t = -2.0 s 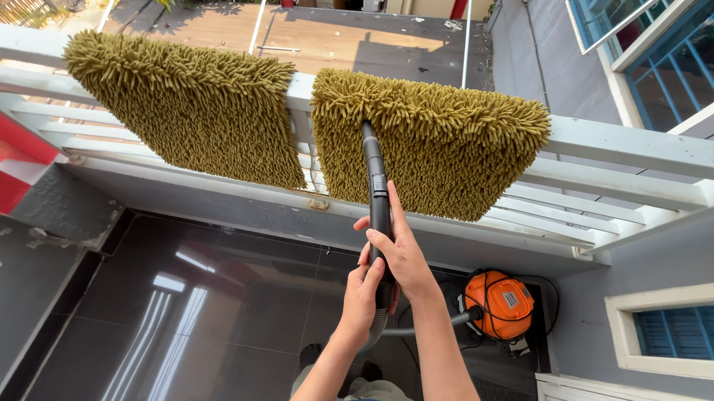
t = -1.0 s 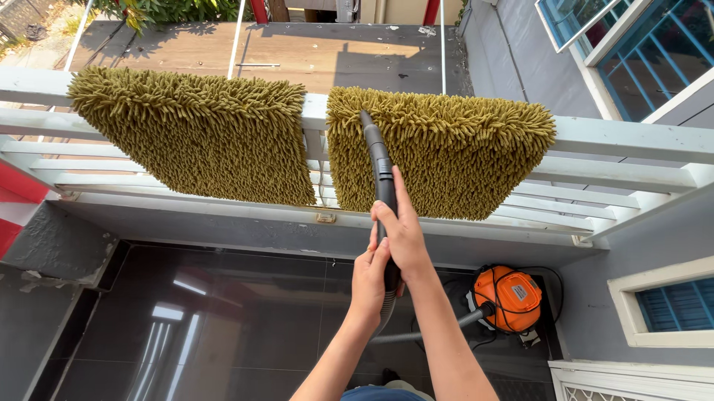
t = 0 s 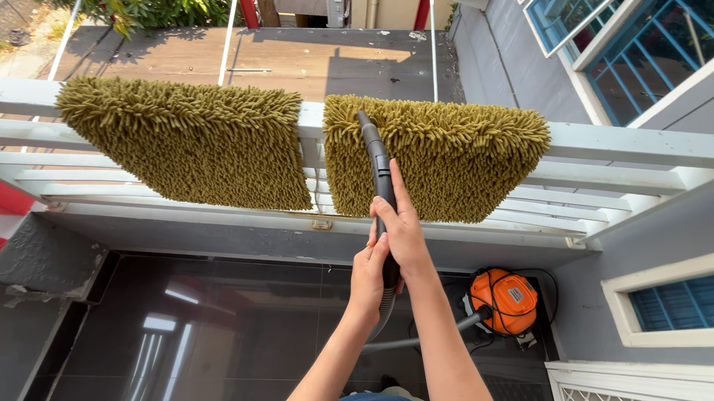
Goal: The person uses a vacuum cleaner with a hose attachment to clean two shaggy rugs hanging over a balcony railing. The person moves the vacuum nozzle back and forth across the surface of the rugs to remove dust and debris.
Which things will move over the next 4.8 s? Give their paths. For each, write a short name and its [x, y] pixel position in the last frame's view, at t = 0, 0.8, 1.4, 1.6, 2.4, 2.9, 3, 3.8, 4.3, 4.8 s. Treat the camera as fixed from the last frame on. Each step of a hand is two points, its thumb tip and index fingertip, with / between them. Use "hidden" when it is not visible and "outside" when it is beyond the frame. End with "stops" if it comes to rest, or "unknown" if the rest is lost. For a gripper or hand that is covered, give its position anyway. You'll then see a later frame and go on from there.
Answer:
black vacuum nozzle handle with grey hose: [383, 176] [371, 178] [403, 161] [361, 153] [429, 193] [422, 169] [425, 189] [433, 193] [430, 171] [448, 212]
left hand: [384, 234]/[401, 248] [375, 237]/[391, 232] [398, 217]/[417, 226] [361, 208]/[382, 210] [425, 260]/[435, 250] [418, 225]/[433, 243] [422, 248]/[437, 257] [425, 249]/[440, 269] [425, 221]/[438, 241] [439, 271]/[452, 290]
right hand: [378, 203]/[394, 164] [366, 204]/[379, 164] [395, 184]/[411, 146] [353, 177]/[365, 138] [422, 223]/[442, 186] [413, 191]/[433, 156] [418, 216]/[437, 180] [423, 218]/[446, 182] [421, 190]/[442, 156] [438, 237]/[462, 200]

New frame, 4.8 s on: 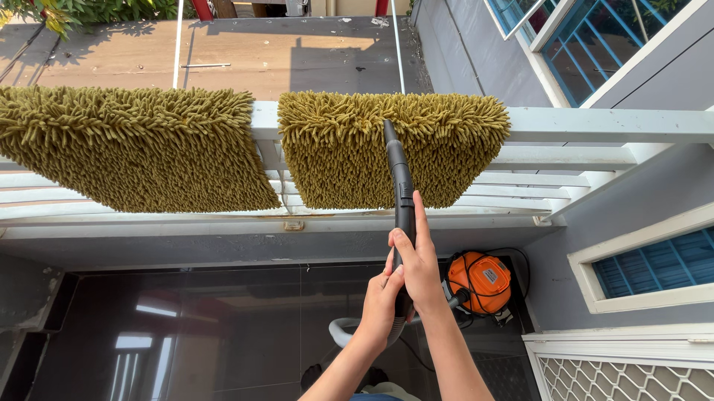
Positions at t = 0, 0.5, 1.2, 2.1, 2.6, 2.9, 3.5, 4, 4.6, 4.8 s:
black vacuum nozzle handle with grey hose: [405, 206] [433, 167] [391, 175] [417, 194] [423, 184] [447, 178] [406, 164] [460, 165] [457, 159] [496, 159]
left hand: [401, 267]/[416, 284] [428, 224]/[437, 250] [392, 232]/[403, 223] [413, 255]/[425, 249] [423, 242]/[438, 253] [438, 234]/[448, 259] [404, 220]/[422, 229] [446, 218]/[459, 243] [455, 208]/[469, 233] [492, 207]/[502, 231]
right hand: [397, 234]/[418, 193] [427, 190]/[446, 156] [385, 201]/[400, 161] [409, 223]/[428, 180] [417, 210]/[433, 170] [435, 199]/[458, 165] [397, 190]/[416, 154] [447, 185]/[471, 155] [450, 178]/[462, 146] [489, 176]/[500, 146]

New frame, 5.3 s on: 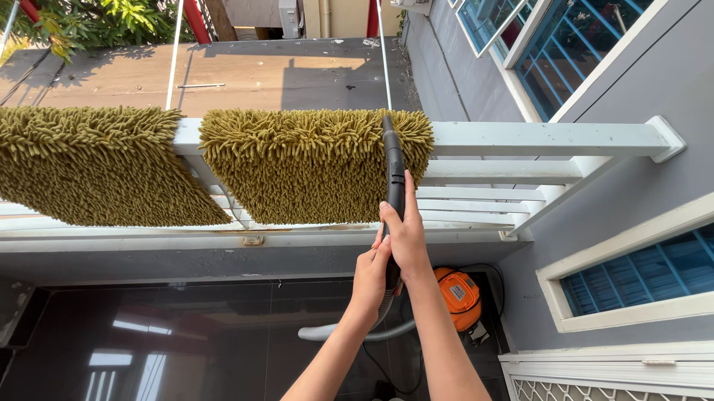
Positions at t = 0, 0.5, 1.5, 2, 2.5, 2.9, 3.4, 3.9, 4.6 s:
black vacuum nozzle handle with grey hose: [396, 184] [432, 195] [453, 207] [386, 200] [323, 187] [272, 168] [310, 186] [286, 165] [296, 168]
left hand: [386, 238]/[403, 261] [428, 253]/[438, 278] [457, 272]/[464, 266] [401, 258]/[404, 246] [342, 243]/[334, 224] [291, 219]/[309, 210] [337, 236]/[327, 222] [315, 208]/[338, 215] [322, 209]/[345, 214]
right hand: [383, 206]/[405, 171] [423, 220]/[445, 186] [451, 239]/[465, 198] [386, 230]/[395, 189] [322, 215]/[328, 173] [267, 193]/[273, 150] [312, 214]/[314, 172] [294, 189]/[288, 152] [330, 197]/[326, 218]

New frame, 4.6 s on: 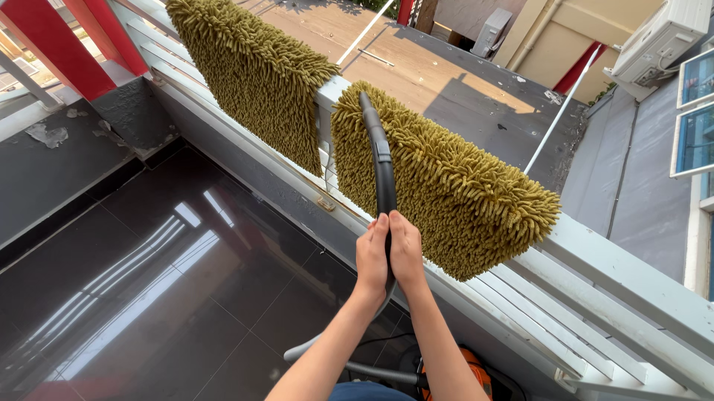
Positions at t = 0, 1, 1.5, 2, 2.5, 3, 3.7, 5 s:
black vacuum nozzle handle with grey hose: [384, 167] [391, 175] [385, 192] [391, 181] [388, 158] [391, 178] [384, 171] [383, 185]
left hand: [380, 218]/[398, 236] [417, 258]/[405, 236] [388, 265]/[399, 287] [391, 258]/[396, 278] [388, 227]/[398, 253] [393, 256]/[402, 276] [379, 241]/[383, 237] [388, 175]/[374, 152]
right hand: [395, 212]/[379, 227] [390, 152]/[387, 131] [384, 197]/[395, 165] [393, 193]/[402, 162] [388, 161]/[389, 131] [393, 191]/[391, 161] [389, 225]/[394, 198] [385, 270]/[393, 240]

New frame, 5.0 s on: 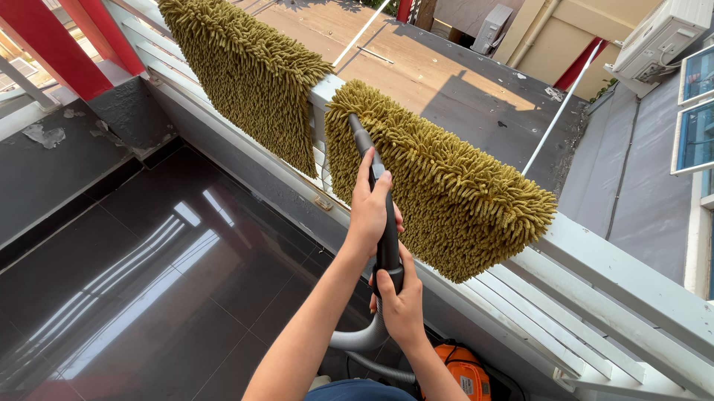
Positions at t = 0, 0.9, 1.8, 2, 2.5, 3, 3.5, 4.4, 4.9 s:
black vacuum nozzle handle with grey hose: [379, 184] [384, 161] [388, 154] [389, 159] [399, 161] [405, 196] [435, 192] [439, 190] [415, 176]
left hand: [384, 174]/[371, 149] [387, 151]/[378, 127] [391, 144]/[382, 120] [394, 151]/[385, 126] [407, 153]/[395, 128] [413, 200]/[401, 169] [447, 193]/[436, 161] [448, 186]/[440, 157] [421, 172]/[412, 146]
right hand: [380, 271]/[389, 240] [378, 238]/[382, 235] [378, 231]/[383, 228] [383, 241]/[386, 236] [390, 242]/[393, 239] [400, 294]/[405, 284] [422, 283]/[422, 277] [415, 278]/[420, 270] [403, 266]/[404, 261]

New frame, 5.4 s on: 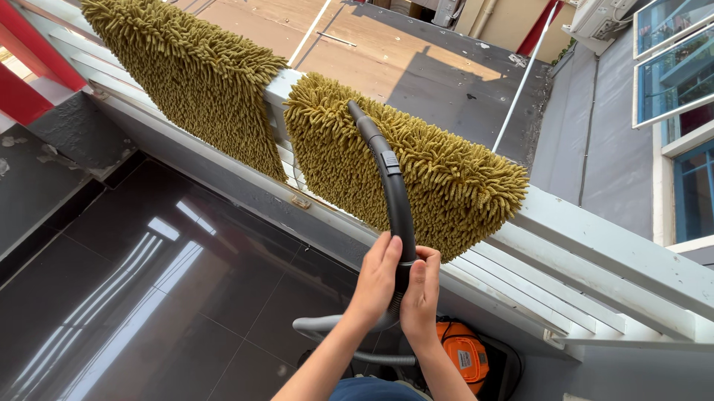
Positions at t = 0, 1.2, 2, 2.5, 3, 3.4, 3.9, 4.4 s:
black vacuum nozzle handle with grey hose: [393, 178] [355, 201] [358, 210] [337, 201] [357, 199] [347, 198] [352, 203] [371, 209]
left hand: [397, 240]/[409, 237] [339, 276]/[346, 293] [343, 285]/[345, 303] [323, 275]/[334, 290] [339, 268]/[344, 289] [327, 267]/[334, 285] [330, 274]/[335, 295] [343, 276]/[347, 297]
right hand: [421, 261]/[409, 255] [337, 210]/[362, 183] [340, 220]/[375, 184] [315, 212]/[356, 175] [427, 225]/[391, 260] [404, 227]/[397, 264] [378, 226]/[375, 256] [425, 305]/[397, 249]

